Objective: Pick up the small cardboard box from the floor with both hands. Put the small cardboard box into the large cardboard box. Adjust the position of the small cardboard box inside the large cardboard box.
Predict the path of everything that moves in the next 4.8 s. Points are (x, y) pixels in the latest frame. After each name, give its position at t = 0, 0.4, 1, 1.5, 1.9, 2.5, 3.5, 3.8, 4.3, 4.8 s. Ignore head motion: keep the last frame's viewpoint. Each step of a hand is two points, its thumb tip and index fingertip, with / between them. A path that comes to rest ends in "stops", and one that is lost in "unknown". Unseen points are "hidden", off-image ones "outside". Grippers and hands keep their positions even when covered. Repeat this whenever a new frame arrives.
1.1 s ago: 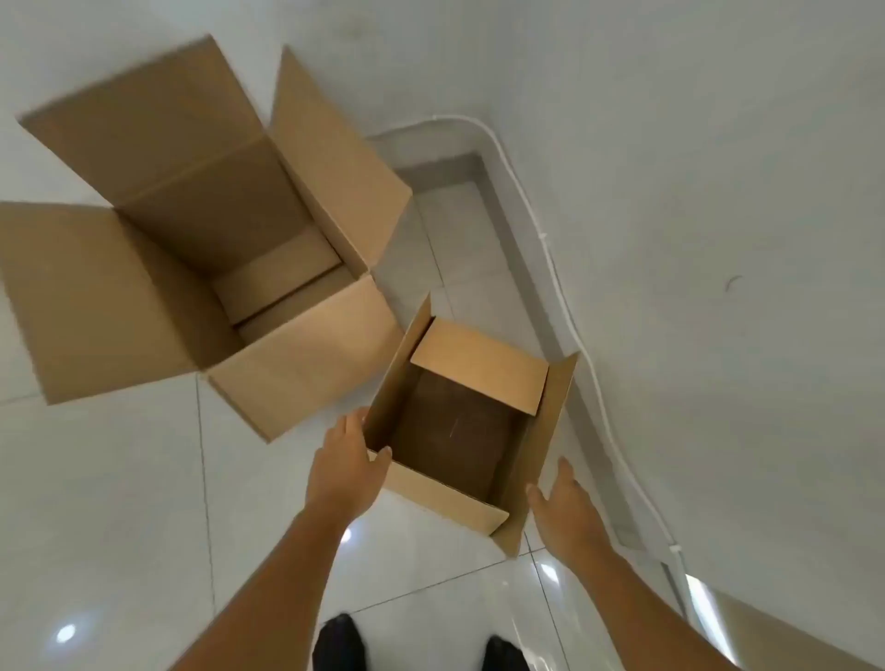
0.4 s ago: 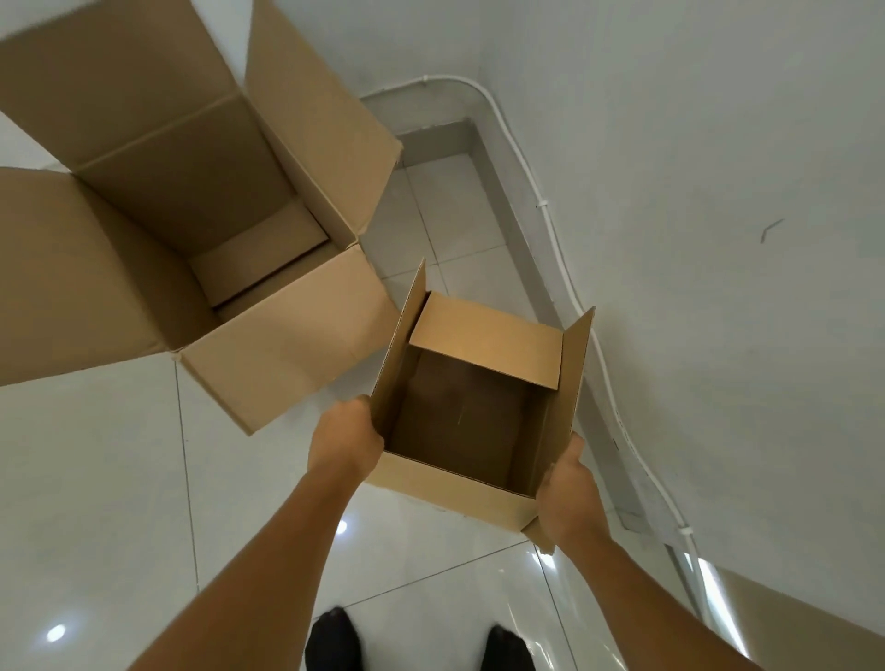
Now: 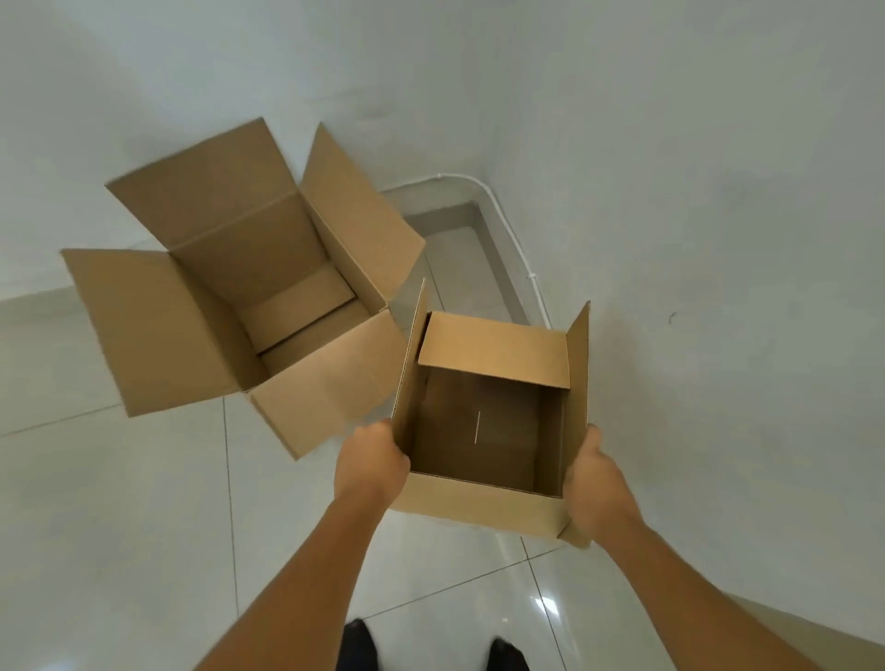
small cardboard box: (487, 422) (427, 344) (164, 200) (215, 207) (258, 265) (268, 286) (277, 299) (278, 302) (238, 312) (124, 348)
large cardboard box: (274, 288) (274, 288) (274, 288) (274, 288) (274, 288) (274, 288) (275, 290) (277, 290) (246, 299) (137, 332)
left hand: (383, 447)/(393, 447) (274, 386)/(284, 405) outside (135, 272)/(133, 279) (206, 309)/(214, 317) (222, 321)/(204, 307) (274, 373)/(278, 363) (265, 381)/(279, 377) (204, 401)/(224, 395) (82, 440)/(103, 435)
right hand: (574, 472)/(580, 434) (574, 370)/(573, 313) (323, 181)/(325, 137) (317, 187)/(303, 160) (338, 253)/(327, 231) (324, 259)/(325, 238) (343, 338)/(335, 328) (340, 335)/(337, 334) (293, 358)/(291, 357) (179, 394)/(178, 390)

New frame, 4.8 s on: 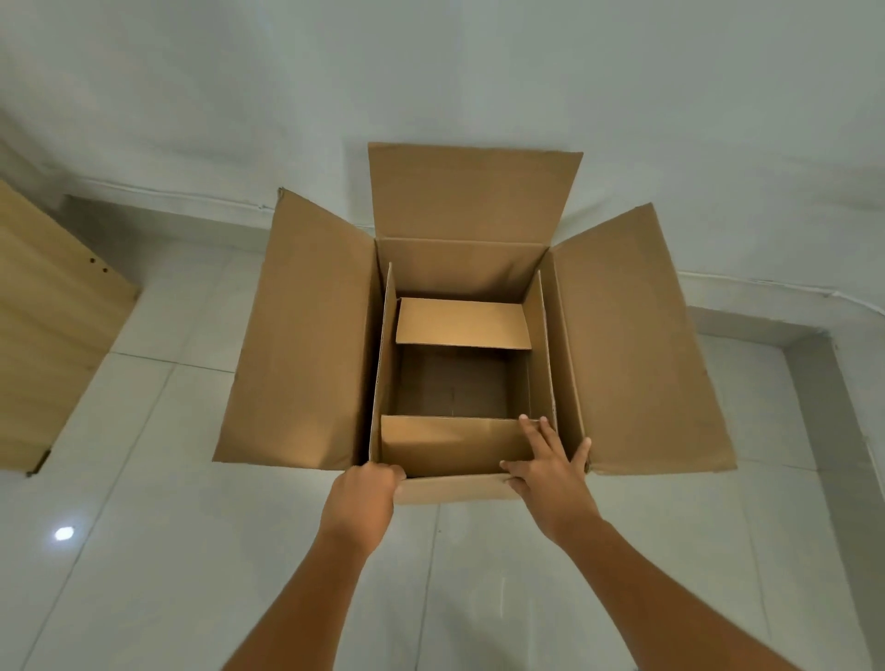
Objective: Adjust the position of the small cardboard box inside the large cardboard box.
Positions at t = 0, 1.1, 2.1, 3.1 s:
small cardboard box: (462, 382) (241, 306) (98, 302) (74, 263)
large cardboard box: (467, 360) (282, 291) (165, 285) (133, 251)
left hand: (384, 484)/(399, 481) (142, 386)/(160, 377) outside/(12, 379) outside
right hand: (510, 475)/(496, 460) (281, 414)/(262, 377) (117, 397)/(137, 366) (92, 341)/(128, 334)

